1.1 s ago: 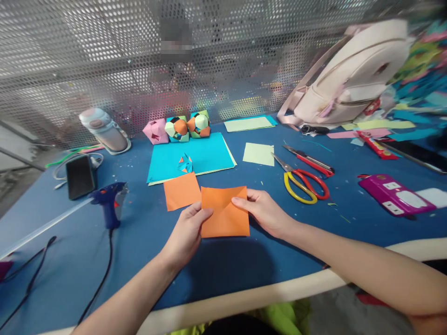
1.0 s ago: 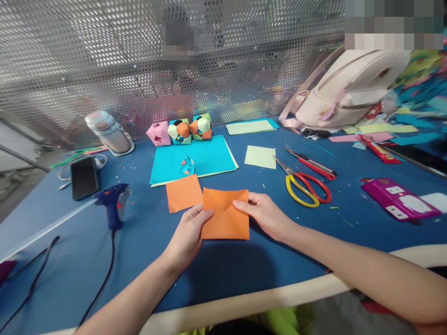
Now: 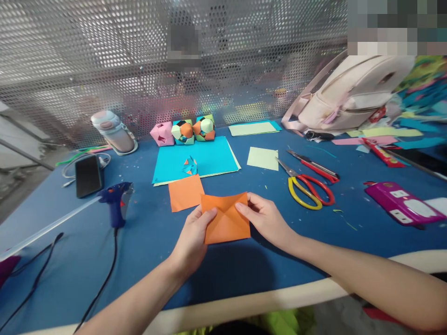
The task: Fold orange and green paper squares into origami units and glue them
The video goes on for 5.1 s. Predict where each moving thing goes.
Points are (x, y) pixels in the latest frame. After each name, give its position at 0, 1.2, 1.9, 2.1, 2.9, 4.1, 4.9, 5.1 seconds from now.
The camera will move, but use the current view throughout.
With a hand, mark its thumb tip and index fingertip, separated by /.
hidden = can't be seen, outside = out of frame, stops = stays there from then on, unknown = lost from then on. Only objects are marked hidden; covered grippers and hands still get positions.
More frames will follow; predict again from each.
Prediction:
orange origami paper square: (226, 218) (229, 220) (234, 229) (235, 233) (236, 236) (231, 234) stops
left hand: (219, 208)/(224, 199) (219, 211)/(226, 205) (227, 216)/(236, 213) (229, 217)/(237, 220) (231, 220)/(236, 231) (228, 215)/(229, 221) (224, 212)/(226, 212) (222, 211)/(225, 213)
right hand: (237, 204)/(234, 208) (237, 205)/(235, 209) (236, 207)/(236, 208) (236, 209)/(235, 212) (234, 214)/(234, 221) (237, 216)/(238, 221) (234, 217)/(237, 222) (234, 219)/(236, 223)

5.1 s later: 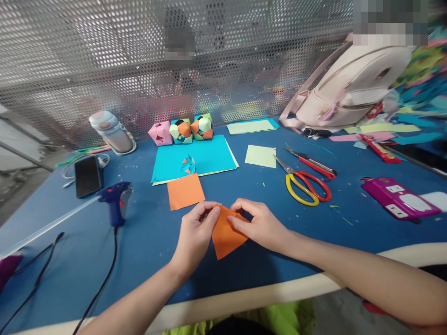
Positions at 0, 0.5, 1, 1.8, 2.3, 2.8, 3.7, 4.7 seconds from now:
orange origami paper square: (226, 233) (228, 233) (229, 235) (231, 238) (231, 243) (227, 245) (228, 240) (228, 233)
left hand: (219, 209)/(222, 210) (223, 213)/(224, 216) (226, 221)/(224, 224) (223, 227)/(227, 226) (222, 228)/(230, 227) (229, 229)/(226, 228) (223, 226)/(225, 227) (224, 220)/(230, 226)
right hand: (231, 216)/(234, 220) (231, 215)/(233, 221) (231, 218)/(235, 222) (236, 222)/(228, 226) (240, 227)/(229, 232) (239, 233)/(225, 235) (233, 220)/(230, 226) (234, 220)/(232, 221)

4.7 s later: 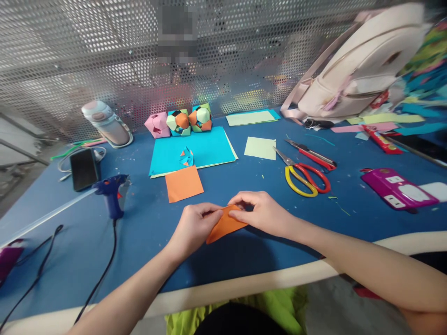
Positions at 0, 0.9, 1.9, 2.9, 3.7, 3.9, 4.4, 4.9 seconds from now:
orange origami paper square: (226, 224) (227, 221) (228, 225) (232, 217) (231, 221) stops
left hand: (222, 212)/(228, 217) (223, 213)/(227, 206) (223, 216)/(227, 215) (225, 213)/(217, 214) (223, 212)/(219, 211) (222, 214)/(220, 210) (227, 213)/(229, 201) (221, 210)/(228, 199)
right hand: (232, 211)/(230, 212) (234, 206)/(231, 210) (232, 207)/(230, 215) (232, 202)/(228, 195) (236, 210)/(226, 213) (237, 211)/(225, 214) (239, 210)/(226, 213) (238, 213)/(225, 212)

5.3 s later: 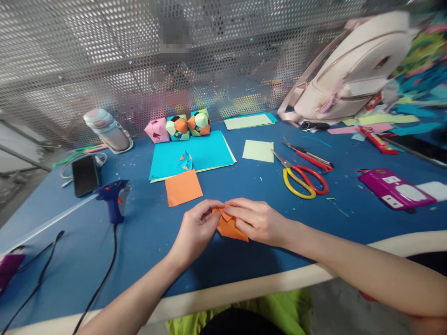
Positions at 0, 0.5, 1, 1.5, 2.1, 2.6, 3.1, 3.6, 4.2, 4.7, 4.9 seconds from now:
orange origami paper square: (230, 225) (231, 221) (233, 223) (234, 225) (232, 223) (234, 224) (235, 226) (238, 230) (239, 232) (239, 226) (239, 230)
left hand: (219, 212)/(225, 209) (219, 214)/(225, 204) (229, 214)/(225, 209) (223, 211)/(224, 218) (221, 207)/(228, 204) (222, 209)/(227, 205) (220, 211)/(223, 219) (224, 214)/(227, 216) (224, 215)/(223, 225) (223, 216)/(223, 226) (224, 225)/(221, 230)
right hand: (237, 215)/(223, 215) (231, 209)/(224, 201) (232, 208)/(227, 206) (231, 206)/(228, 214) (234, 207)/(230, 213) (232, 205)/(227, 212) (229, 206)/(224, 211) (231, 210)/(229, 217) (229, 213)/(226, 218) (232, 212)/(229, 216) (232, 217)/(230, 223)

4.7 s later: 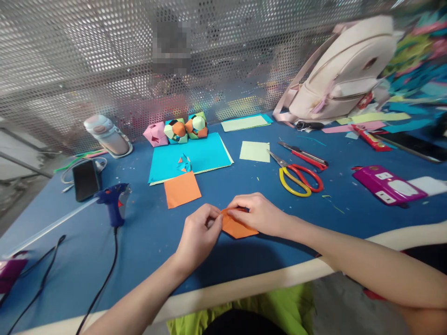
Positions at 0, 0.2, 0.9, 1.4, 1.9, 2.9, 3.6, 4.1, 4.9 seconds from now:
orange origami paper square: (236, 225) (237, 229) (225, 205) (223, 213) (223, 222) (224, 224) (226, 227) (227, 226) (227, 221)
left hand: (221, 216)/(221, 225) (222, 224)/(220, 230) (218, 206)/(213, 207) (231, 211)/(228, 210) (229, 216)/(227, 217) (221, 218)/(220, 221) (223, 221)/(222, 224) (227, 219)/(227, 222) (226, 213)/(229, 214)
right hand: (230, 211)/(227, 215) (229, 216)/(228, 222) (226, 211)/(225, 189) (228, 208)/(222, 197) (230, 209)/(221, 213) (225, 214)/(217, 217) (225, 214)/(218, 216) (228, 214)/(220, 213) (229, 211)/(230, 217)

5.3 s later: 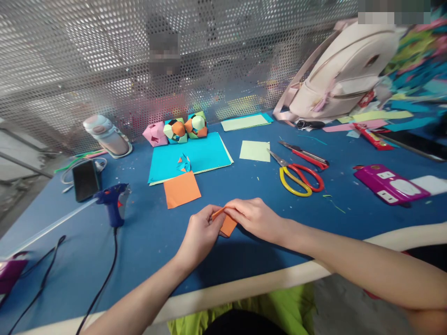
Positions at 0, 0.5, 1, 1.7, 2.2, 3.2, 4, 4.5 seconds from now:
orange origami paper square: (227, 222) (227, 224) (226, 220) (223, 220) (222, 215) (223, 216) stops
left hand: (225, 213)/(228, 217) (225, 215)/(226, 222) (223, 213)/(227, 214) (216, 220)/(223, 213) (218, 220)/(224, 214) (219, 208)/(224, 208) (219, 216)/(221, 218) (219, 211)/(228, 209)
right hand: (228, 209)/(224, 212) (227, 212)/(224, 215) (229, 209)/(230, 215) (229, 217)/(215, 206) (232, 206)/(220, 197) (228, 208)/(226, 205) stops

